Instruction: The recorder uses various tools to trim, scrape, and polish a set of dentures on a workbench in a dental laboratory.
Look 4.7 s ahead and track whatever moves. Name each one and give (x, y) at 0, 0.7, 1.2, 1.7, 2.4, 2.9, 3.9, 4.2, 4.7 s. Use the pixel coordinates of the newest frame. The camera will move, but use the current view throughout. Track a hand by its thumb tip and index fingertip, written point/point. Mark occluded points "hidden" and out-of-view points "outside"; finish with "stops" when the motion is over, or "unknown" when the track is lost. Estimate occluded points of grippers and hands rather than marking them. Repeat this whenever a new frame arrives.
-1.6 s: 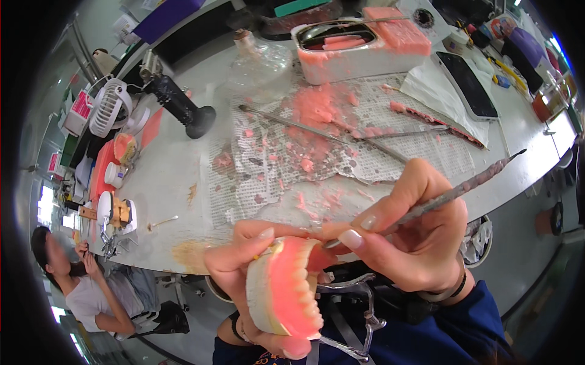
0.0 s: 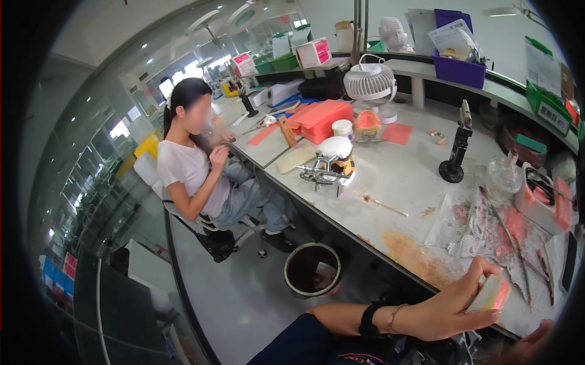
pink wax denture model on metal articulator: (490, 296) (490, 294) (481, 289) (487, 289) (488, 290) (485, 292) (491, 292) (485, 300) (480, 303)
metal wax carving knife: hidden hidden (536, 316) (536, 303) (531, 308) (532, 305) (531, 317) (531, 310) (528, 316)
left hand: (494, 317)/(496, 274) (493, 316)/(494, 273) (484, 302)/(485, 259) (491, 301)/(478, 249) (490, 313)/(479, 253) (486, 318)/(480, 256) (486, 325)/(483, 259) (458, 350)/(485, 259) (451, 359)/(483, 272)

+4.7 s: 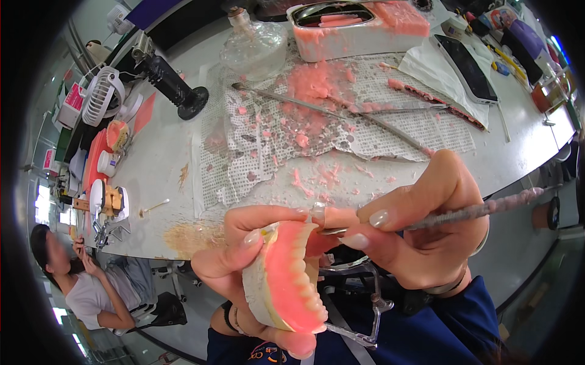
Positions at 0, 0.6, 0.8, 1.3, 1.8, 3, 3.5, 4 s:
pink wax denture model on metal articulator: (287, 276) (284, 272) (284, 272) (258, 260) (274, 265) (273, 268) (266, 269) (259, 253)
metal wax carving knife: (439, 219) (437, 199) (434, 190) (429, 182) (421, 235) (415, 239) (414, 211) (415, 214)
left hand: (316, 362)/(236, 238) outside/(237, 225) (292, 363)/(227, 213) (201, 319)/(238, 193) (313, 335)/(234, 216) (303, 346)/(228, 219) (287, 334)/(230, 202) (144, 278)/(246, 197)
right hand: (354, 230)/(398, 211) (360, 221)/(402, 192) (365, 220)/(400, 194) (393, 200)/(419, 170) (335, 241)/(392, 215) (331, 254)/(389, 222) (360, 250)/(402, 199) (372, 244)/(403, 184)

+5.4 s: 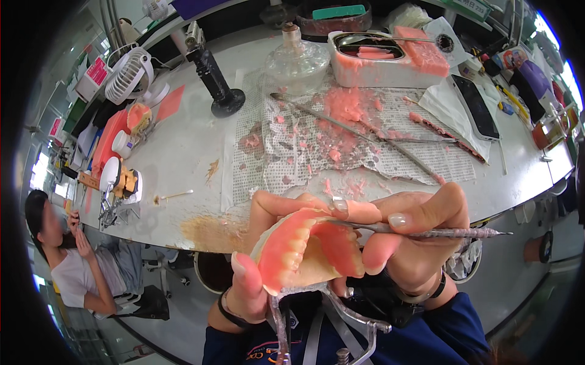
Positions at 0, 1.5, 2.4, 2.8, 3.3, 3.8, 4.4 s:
pink wax denture model on metal articulator: (303, 254) (304, 255) (303, 262) (298, 243) (308, 251) (308, 251) (312, 255)
metal wax carving knife: (422, 233) (417, 272) (453, 182) (433, 210) (441, 222) (439, 205) (436, 205)
left hand: (190, 251)/(302, 206) (197, 231)/(306, 216) (194, 240)/(311, 218) (255, 313)/(275, 186) (295, 353)/(267, 201) (301, 337)/(267, 202) (329, 338)/(279, 216)
right hand: (366, 251)/(400, 218) (359, 261)/(379, 254) (443, 183)/(448, 170) (389, 208)/(417, 193) (369, 225)/(407, 214) (374, 213)/(405, 203) (377, 215)/(406, 204)

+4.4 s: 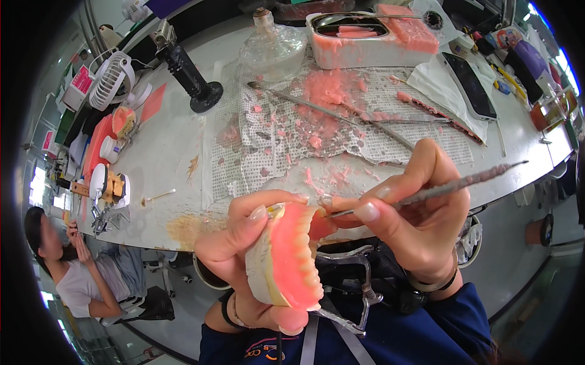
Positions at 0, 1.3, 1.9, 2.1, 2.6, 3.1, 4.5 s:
metal wax carving knife: (428, 193) (434, 201) (431, 197) (435, 205) (428, 187) (425, 180) (431, 208)
left hand: (311, 343)/(247, 214) (310, 340)/(248, 208) (314, 340)/(248, 210) (312, 340)/(246, 208) (287, 354)/(252, 206) (300, 342)/(245, 209) (312, 342)/(245, 213)
right hand: (360, 206)/(394, 194) (363, 206)/(394, 194) (367, 203)/(399, 197) (364, 213)/(396, 203) (366, 195)/(393, 188) (366, 195)/(389, 186) (362, 224)/(394, 210)

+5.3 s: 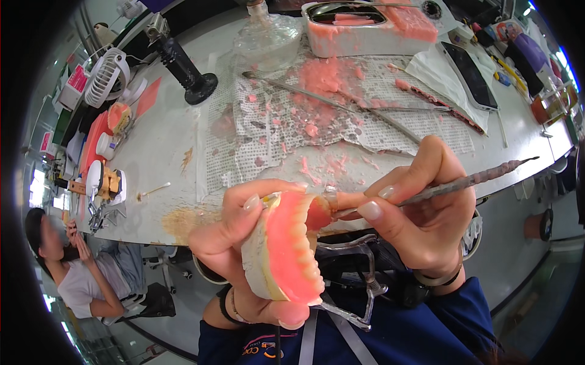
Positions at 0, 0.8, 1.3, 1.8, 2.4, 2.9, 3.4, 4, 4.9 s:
pink wax denture model on metal articulator: (285, 247) (285, 246) (281, 248) (281, 248) (283, 247) (279, 248) (278, 249) (262, 238) (137, 163)
metal wax carving knife: (434, 191) (435, 191) (435, 184) (434, 184) (435, 187) (430, 177) (431, 181) (447, 149) (493, 141)
left hand: (315, 337)/(240, 202) (309, 343)/(233, 197) (279, 348)/(228, 194) (294, 350)/(229, 200) (281, 355)/(231, 193) (275, 357)/(231, 198) (283, 348)/(230, 199) (174, 302)/(232, 183) (46, 155)/(153, 92)
right hand: (364, 210)/(395, 195) (363, 209)/(396, 194) (364, 201)/(394, 192) (362, 210)/(393, 199) (363, 210)/(392, 197) (362, 208)/(392, 191) (362, 203)/(392, 189) (422, 163)/(429, 152) (472, 182)/(473, 172)

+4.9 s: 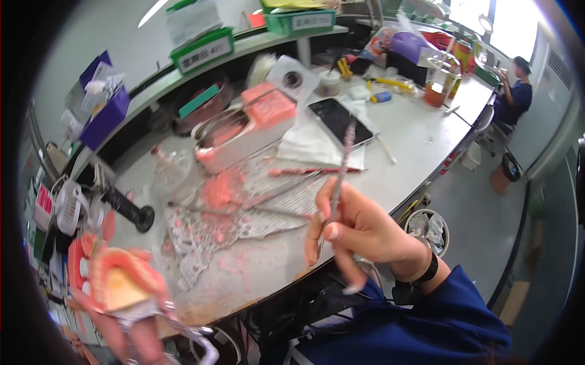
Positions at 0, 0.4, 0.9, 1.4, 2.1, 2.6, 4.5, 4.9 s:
pink wax denture model on metal articulator: (126, 285) (107, 162) (106, 145) (92, 153) (107, 148) (134, 144) (189, 235) (203, 251)
metal wax carving knife: (336, 192) (377, 154) (291, 65) (262, 81) (311, 35) (374, 26) (235, 181) (283, 143)
white tissue: hidden hidden hidden hidden hidden (320, 28) (217, 221) (249, 170)
left hand: (73, 283)/(120, 244) (85, 137)/(100, 141) (93, 119)/(101, 132) (83, 131)/(87, 143) (97, 122)/(103, 132) (134, 120)/(129, 134) (128, 226)/(192, 204) (155, 244)/(202, 225)
right hand: (327, 233)/(327, 225) (361, 145)/(365, 145) (282, 61)/(284, 50) (260, 65)/(251, 62) (303, 39)/(312, 34) outside/(361, 1) (213, 276)/(197, 188) (259, 201)/(257, 120)

